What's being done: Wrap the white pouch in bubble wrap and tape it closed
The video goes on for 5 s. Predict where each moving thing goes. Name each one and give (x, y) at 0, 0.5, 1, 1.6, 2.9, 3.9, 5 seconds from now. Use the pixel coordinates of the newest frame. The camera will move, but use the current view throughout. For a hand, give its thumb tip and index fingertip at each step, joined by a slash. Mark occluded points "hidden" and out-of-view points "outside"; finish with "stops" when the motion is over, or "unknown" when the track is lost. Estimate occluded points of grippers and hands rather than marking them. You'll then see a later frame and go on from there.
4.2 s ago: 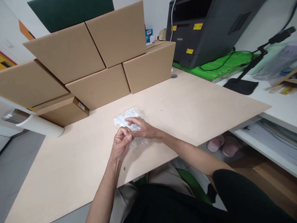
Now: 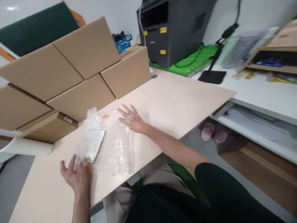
clear bubble wrap sheet: (106, 142) (119, 139) (124, 141) (125, 137) (117, 144) (114, 151) (122, 141)
white pouch with yellow circles: (93, 146) (93, 146) (93, 146) (93, 146) (78, 159) (66, 180) (101, 153)
left hand: (83, 159)/(74, 157) (77, 178)/(63, 179) (88, 173)/(77, 164) (101, 167)/(97, 159) (79, 172)/(81, 173) (70, 178)/(69, 175) (98, 160)/(97, 155)
right hand: (129, 120)/(119, 119) (146, 111)/(143, 104) (137, 107)/(144, 111) (142, 109)/(142, 108) (98, 139)/(105, 137) (95, 164)/(96, 165) (110, 145)/(112, 147)

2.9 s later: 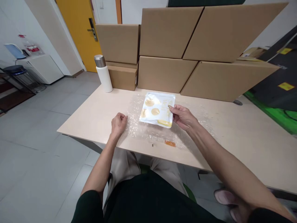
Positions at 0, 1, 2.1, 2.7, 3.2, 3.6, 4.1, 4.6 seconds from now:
clear bubble wrap sheet: (167, 124) (168, 127) (175, 126) (192, 120) (195, 121) (199, 121) (195, 127) (169, 119)
white pouch with yellow circles: (158, 109) (137, 115) (171, 120) (206, 116) (209, 120) (219, 120) (224, 119) (177, 114)
left hand: (127, 116)/(125, 118) (128, 115)/(125, 113) (149, 121)/(144, 117) (183, 117)/(175, 107) (205, 135)/(204, 131) (198, 125)/(198, 120) (171, 97)/(179, 109) (163, 108)/(155, 100)
right hand: (165, 108)/(171, 111) (141, 122)/(140, 123) (169, 120)/(166, 122) (190, 116)/(177, 123) (212, 123)/(210, 124) (199, 120)/(201, 122) (210, 116)/(204, 113) (177, 109)/(183, 106)

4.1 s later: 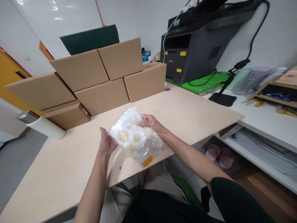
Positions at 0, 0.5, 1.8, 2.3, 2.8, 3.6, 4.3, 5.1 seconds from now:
clear bubble wrap sheet: (136, 136) (128, 134) (128, 135) (128, 135) (128, 133) (116, 139) (112, 135) (114, 139)
white pouch with yellow circles: (129, 131) (125, 131) (126, 132) (125, 131) (124, 129) (101, 137) (103, 142) (107, 145)
left hand: (102, 126)/(123, 126) (117, 129)/(109, 125) (122, 154)/(115, 130) (121, 151)/(115, 126) (131, 153)/(125, 135) (91, 143)/(89, 142) (96, 154)/(93, 153) (75, 176)/(59, 178)
right hand: (138, 124)/(137, 121) (129, 123)/(133, 116) (140, 145)/(129, 124) (138, 141)/(129, 119) (139, 123)/(139, 121) (137, 129)/(137, 129) (124, 133)/(124, 130) (146, 132)/(150, 133)

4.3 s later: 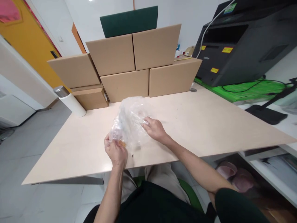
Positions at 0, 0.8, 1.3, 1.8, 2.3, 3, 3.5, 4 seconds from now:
clear bubble wrap sheet: (130, 123) (130, 127) (131, 129) (136, 128) (138, 131) (139, 132) (137, 133) (140, 130)
white pouch with yellow circles: (122, 127) (125, 131) (125, 131) (125, 131) (127, 133) (109, 135) (102, 137) (102, 133)
left hand: (114, 135)/(111, 134) (92, 149)/(80, 147) (100, 147)/(100, 145) (102, 148)/(102, 145) (119, 137)/(119, 142) (99, 139)/(101, 145) (92, 143)/(91, 146) (92, 134)/(93, 135)
right hand: (142, 124)/(142, 121) (164, 128)/(167, 130) (167, 119)/(166, 122) (167, 116)/(171, 118) (167, 120)/(170, 123) stops

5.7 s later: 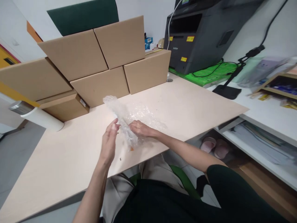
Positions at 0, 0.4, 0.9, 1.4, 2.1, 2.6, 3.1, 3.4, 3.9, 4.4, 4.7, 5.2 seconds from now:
clear bubble wrap sheet: (134, 123) (138, 120) (135, 118) (133, 137) (130, 128) (129, 125) (127, 125) (127, 124) (127, 122) (121, 119) (123, 120) (124, 120)
white pouch with yellow circles: (124, 125) (135, 121) (132, 121) (128, 133) (126, 124) (125, 120) (123, 121) (123, 120) (123, 118) (118, 115) stops
left hand: (114, 125)/(117, 120) (149, 128)/(149, 125) (147, 130)/(147, 125) (95, 119)/(117, 118) unknown
right hand: (126, 126)/(131, 134) (153, 116)/(151, 116) (134, 115)/(141, 116) (134, 120)/(131, 119) unknown

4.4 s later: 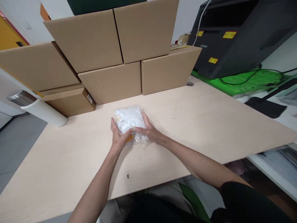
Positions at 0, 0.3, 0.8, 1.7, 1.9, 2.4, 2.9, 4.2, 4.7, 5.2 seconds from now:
clear bubble wrap sheet: (131, 124) (133, 124) (135, 125) (132, 126) (118, 121) (112, 116) (122, 120) (132, 131) (135, 137) (131, 140)
white pouch with yellow circles: (129, 120) (131, 120) (132, 121) (131, 122) (114, 125) (107, 124) (114, 132) (126, 146) (126, 146) (112, 144)
right hand: (134, 128)/(143, 110) (140, 138)/(137, 114) (146, 112)/(146, 109) (143, 114)/(144, 118) (142, 116)/(142, 116) (137, 129)/(135, 117) (148, 116)/(146, 104) unknown

